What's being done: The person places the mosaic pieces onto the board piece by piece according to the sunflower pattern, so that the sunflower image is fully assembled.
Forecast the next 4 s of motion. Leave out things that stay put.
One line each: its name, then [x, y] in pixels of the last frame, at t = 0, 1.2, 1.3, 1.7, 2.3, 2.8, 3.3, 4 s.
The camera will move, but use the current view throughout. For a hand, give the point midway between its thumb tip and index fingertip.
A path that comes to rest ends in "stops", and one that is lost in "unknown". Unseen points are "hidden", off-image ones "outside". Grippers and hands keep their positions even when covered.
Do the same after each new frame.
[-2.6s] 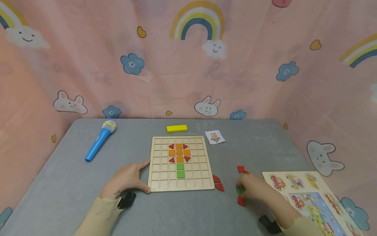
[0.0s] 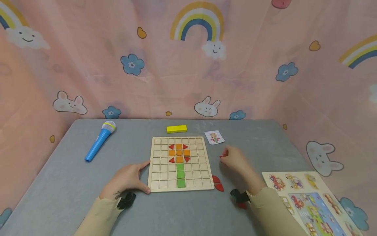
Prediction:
red quarter-circle tile: [223, 155] [188, 167] stops
red quarter-circle tile: [247, 174] [247, 174] [247, 174] [247, 174] [247, 174] [244, 174] [220, 158] [195, 166]
right hand: [227, 157] [193, 165] [193, 165] [192, 166] [213, 157] [252, 171] [224, 162] [201, 167]

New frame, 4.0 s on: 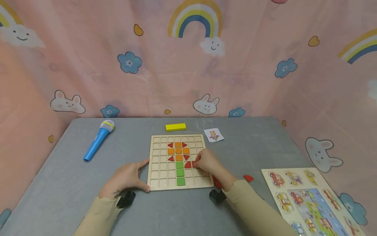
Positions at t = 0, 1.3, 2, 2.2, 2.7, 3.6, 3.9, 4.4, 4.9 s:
red quarter-circle tile: [215, 180] [205, 165] [188, 171] stops
red quarter-circle tile: [249, 178] [249, 178] [249, 178] [249, 178] [244, 175] [237, 170] [202, 158] [170, 165] [170, 165]
right hand: [200, 165] [208, 164] [193, 171] [193, 171] [216, 159] [240, 171] [208, 158] [178, 164] [179, 166]

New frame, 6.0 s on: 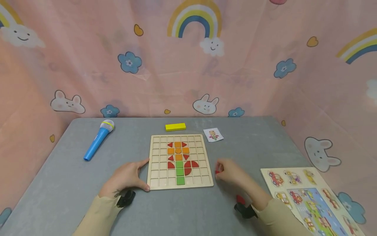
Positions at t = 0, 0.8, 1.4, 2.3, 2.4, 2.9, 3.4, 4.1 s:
red quarter-circle tile: [218, 170] [163, 166] stops
red quarter-circle tile: [240, 199] hidden hidden [237, 199] [237, 199] [211, 177] [169, 172] hidden
right hand: [216, 169] [168, 164] [176, 158] [243, 198] [243, 199] [213, 182] [176, 173] unknown

